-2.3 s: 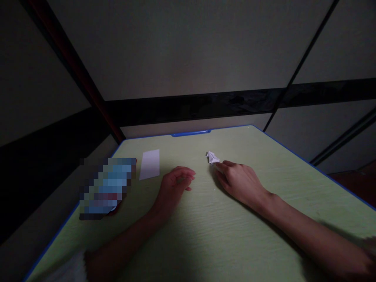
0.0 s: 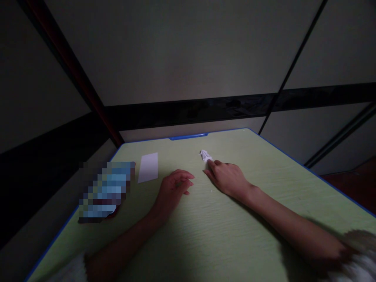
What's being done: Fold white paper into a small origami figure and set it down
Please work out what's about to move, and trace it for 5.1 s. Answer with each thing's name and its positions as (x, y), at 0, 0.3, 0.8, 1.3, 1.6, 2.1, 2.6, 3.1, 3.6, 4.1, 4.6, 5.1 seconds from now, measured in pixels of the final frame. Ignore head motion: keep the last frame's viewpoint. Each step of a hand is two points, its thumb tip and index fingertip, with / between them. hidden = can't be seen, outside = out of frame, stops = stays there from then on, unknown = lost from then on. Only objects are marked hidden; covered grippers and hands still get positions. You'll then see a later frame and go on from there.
small white origami figure: (206, 157) (205, 155) (202, 152) (202, 153) (201, 151) stops
white paper sheet: (148, 168) (148, 168) (148, 168) (148, 168) (148, 168) (147, 164) (159, 167) (166, 169) stops
left hand: (191, 182)/(195, 180) (191, 182)/(195, 180) (191, 183)/(196, 181) (192, 183)/(196, 182) (192, 183)/(196, 182) (170, 179)/(166, 167) (166, 179)/(168, 184) (171, 181)/(175, 181) (170, 181)/(174, 177) (171, 181)/(182, 178) (169, 182)/(181, 181) (170, 181)/(180, 182)
right hand: (205, 170)/(210, 166) (206, 170)/(210, 168) (205, 170)/(207, 167) (203, 168)/(207, 162) (204, 166)/(208, 161) (205, 166)/(208, 165) (201, 175)/(202, 180) (199, 181)/(199, 184) stops

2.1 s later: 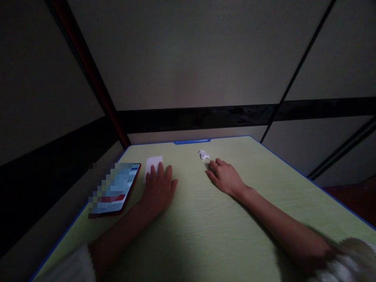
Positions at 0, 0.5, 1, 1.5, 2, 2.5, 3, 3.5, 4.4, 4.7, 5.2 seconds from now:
white paper sheet: (154, 166) (164, 169) (171, 171) (172, 171) (173, 171) (173, 171) (172, 170) (172, 169) (173, 169) (173, 169) (164, 167)
left hand: (174, 181)/(170, 170) (169, 181)/(172, 186) (175, 183)/(178, 184) (173, 183)/(177, 180) (175, 183)/(185, 181) (173, 184)/(184, 183) (174, 183)/(182, 184) (178, 184)/(182, 185) (177, 182)/(183, 184) (176, 182)/(182, 182) (165, 181)/(171, 177)
right hand: (207, 171)/(210, 170) (203, 179)/(204, 183) (201, 184)/(201, 188) stops

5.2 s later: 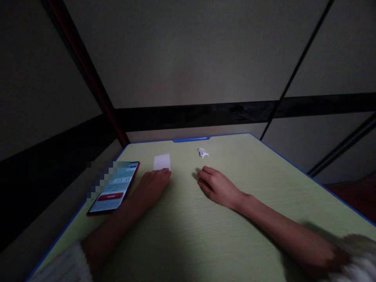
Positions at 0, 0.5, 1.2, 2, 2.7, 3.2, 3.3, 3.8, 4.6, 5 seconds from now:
white paper sheet: (162, 164) (170, 160) (194, 173) (190, 167) (188, 217) (188, 215) (188, 215) (191, 215) (186, 206) (185, 206)
left hand: (164, 178)/(170, 175) (152, 156)/(152, 158) (182, 174)/(180, 179) (179, 172)/(175, 179) (195, 186)/(187, 197) (195, 186)/(187, 195) (195, 186)/(187, 195) (194, 185)/(187, 195) (187, 178)/(182, 188) (187, 177)/(180, 189)
right hand: (200, 183)/(199, 185) (199, 175)/(198, 175) (209, 163)/(210, 167) (213, 159)/(213, 167) (200, 179)/(202, 185) (199, 184)/(201, 188) (199, 185)/(201, 189) (201, 186)/(202, 190) (209, 149)/(207, 152) (206, 150)/(206, 153)

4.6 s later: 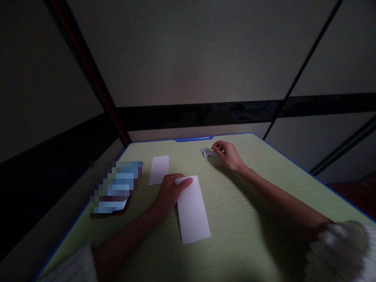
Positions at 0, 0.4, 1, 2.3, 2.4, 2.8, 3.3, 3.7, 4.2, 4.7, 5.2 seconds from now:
white paper sheet: (193, 208) (192, 209) (188, 193) (203, 186) (204, 186) (203, 187) (202, 188) (203, 188) (202, 188) (202, 189) (201, 192)
left hand: (193, 179)/(188, 189) (194, 179)/(186, 191) (180, 169)/(177, 178) (199, 179)/(199, 185) (204, 187)/(203, 184) (201, 185)/(198, 192) (200, 184)/(193, 196) (200, 183)/(194, 195) stops
right hand: (214, 149)/(211, 152) (211, 150)/(210, 153) (208, 202)/(201, 198) (207, 182)/(212, 186) (208, 181)/(214, 186) (208, 182)/(215, 187) (207, 183)/(214, 186) (208, 182)/(214, 185) (209, 180)/(214, 184) (208, 180)/(214, 184) (207, 182)/(199, 181)

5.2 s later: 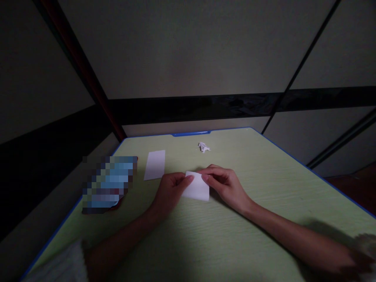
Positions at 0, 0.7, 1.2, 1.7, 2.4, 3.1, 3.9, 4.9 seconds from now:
white paper sheet: (197, 186) (199, 196) (199, 196) (199, 197) (199, 201) (198, 181) (194, 180) (197, 170)
left hand: (195, 177)/(191, 188) (198, 183)/(193, 197) (199, 184)/(193, 198) (198, 183)/(191, 198) (198, 184)/(189, 198) (195, 178)/(187, 185) (188, 171)/(184, 180) (185, 170)/(184, 177)
right hand: (203, 176)/(195, 175) (200, 182)/(196, 188) (199, 182)/(199, 188) (199, 183)/(200, 188) (198, 184)/(204, 192) (204, 172)/(210, 183) (201, 176)/(213, 190) (205, 172)/(210, 183)

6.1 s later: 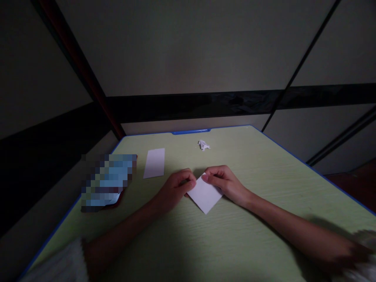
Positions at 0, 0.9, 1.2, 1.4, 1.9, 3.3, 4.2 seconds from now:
white paper sheet: (205, 193) (190, 187) (195, 197) (198, 201) (189, 186) (208, 198) (205, 197)
left hand: (196, 182)/(193, 190) (184, 169)/(184, 176) (195, 176)/(191, 184) (197, 180)/(192, 188) (185, 168)/(180, 177) (198, 183)/(194, 192) (201, 181)/(196, 192)

